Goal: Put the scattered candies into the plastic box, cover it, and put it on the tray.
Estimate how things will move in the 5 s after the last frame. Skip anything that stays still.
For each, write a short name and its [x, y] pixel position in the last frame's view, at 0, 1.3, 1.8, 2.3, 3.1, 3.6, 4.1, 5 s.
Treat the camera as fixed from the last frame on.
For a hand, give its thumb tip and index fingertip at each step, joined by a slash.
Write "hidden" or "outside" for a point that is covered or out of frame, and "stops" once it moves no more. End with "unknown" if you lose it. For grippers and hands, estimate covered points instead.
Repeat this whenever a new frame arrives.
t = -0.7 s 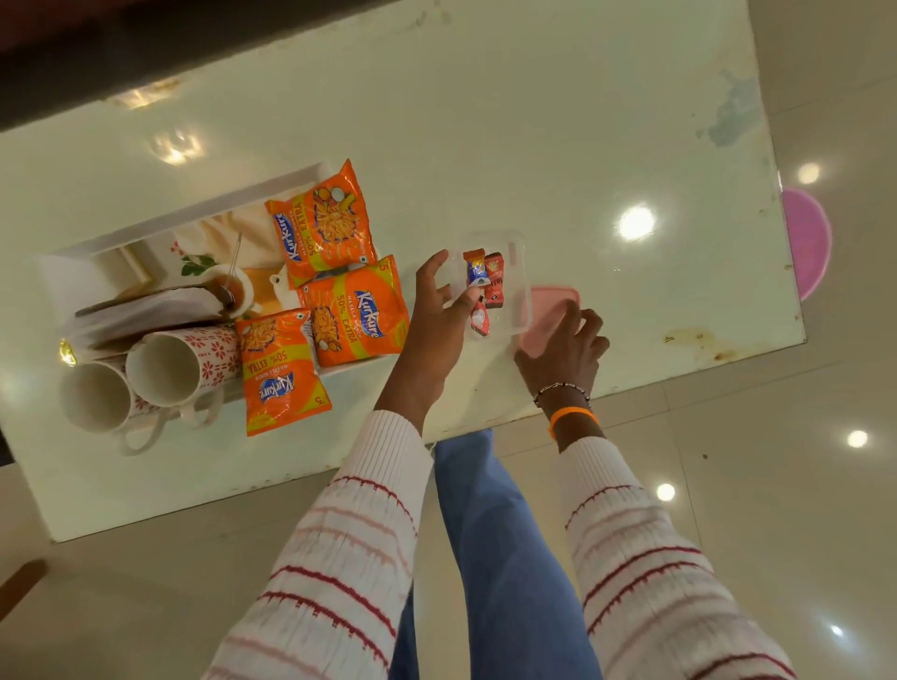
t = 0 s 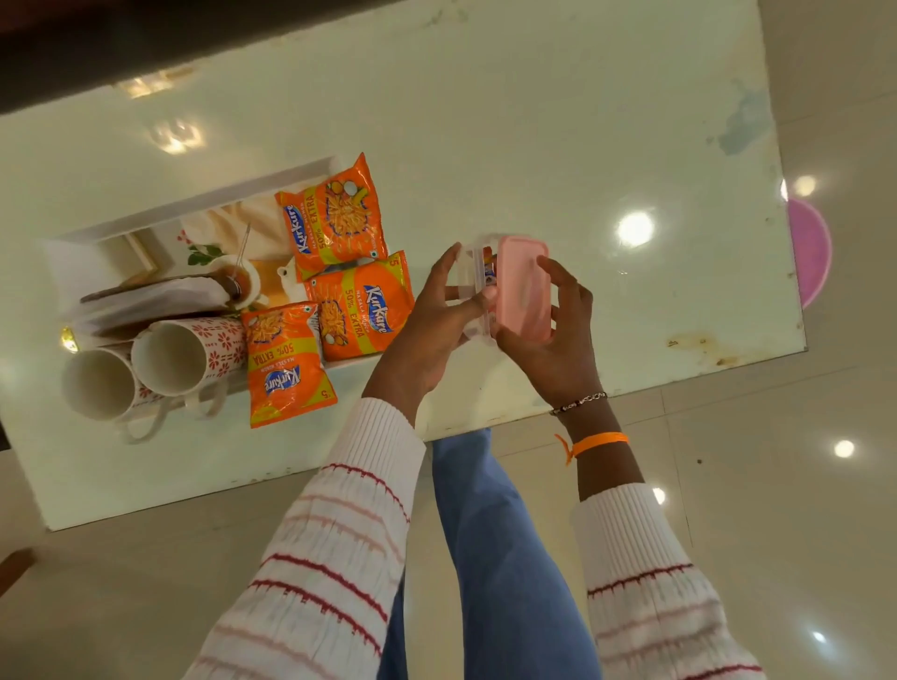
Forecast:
pink plastic lid: [523, 290] [502, 312] [346, 323] [193, 230] [191, 231] [219, 226] [242, 213] [261, 194]
clear plastic box with candies: [498, 287] [500, 316] [348, 327] [195, 234] [193, 236] [222, 231] [245, 219] [264, 201]
white serving tray with mugs and snacks: [220, 289] [220, 289] [220, 289] [220, 289] [220, 289] [241, 292] [257, 282] [270, 268]
left hand: [494, 291]/[460, 248] [488, 310]/[465, 282] [328, 306]/[316, 300] [30, 327]/[43, 303] [1, 375]/outside [90, 405]/[96, 396] [110, 386]/[126, 371] [151, 430]/[151, 412]
right hand: [487, 325]/[542, 262] [529, 237]/[534, 291] [405, 283]/[384, 293] [223, 202]/[254, 200] [318, 279]/[325, 266] [375, 355]/[383, 345] [404, 350]/[408, 344] [408, 369]/[416, 357]

